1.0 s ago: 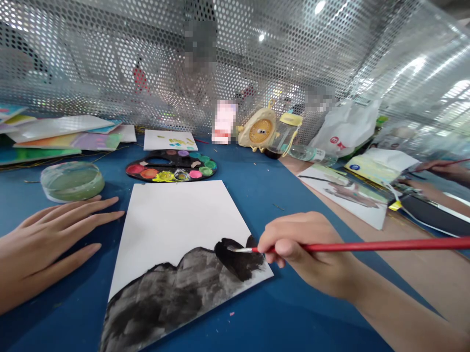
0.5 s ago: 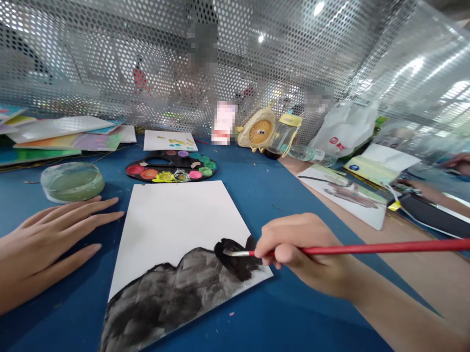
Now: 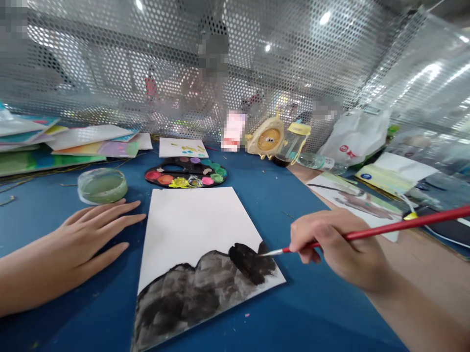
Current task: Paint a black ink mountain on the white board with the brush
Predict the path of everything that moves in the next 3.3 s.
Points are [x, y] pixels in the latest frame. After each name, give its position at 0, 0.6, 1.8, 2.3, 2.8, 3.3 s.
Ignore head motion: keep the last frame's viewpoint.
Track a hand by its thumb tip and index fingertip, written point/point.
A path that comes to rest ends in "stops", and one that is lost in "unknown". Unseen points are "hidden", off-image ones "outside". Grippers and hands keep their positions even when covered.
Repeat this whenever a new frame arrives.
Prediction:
red paintbrush: [365, 234] [214, 99] [181, 104] [177, 101] [197, 109] [335, 184]
right hand: [312, 224]/[295, 255] [176, 131]/[178, 136] [161, 130]/[167, 130] [157, 129]/[162, 132] [166, 125]/[170, 130] [262, 189]/[259, 207]

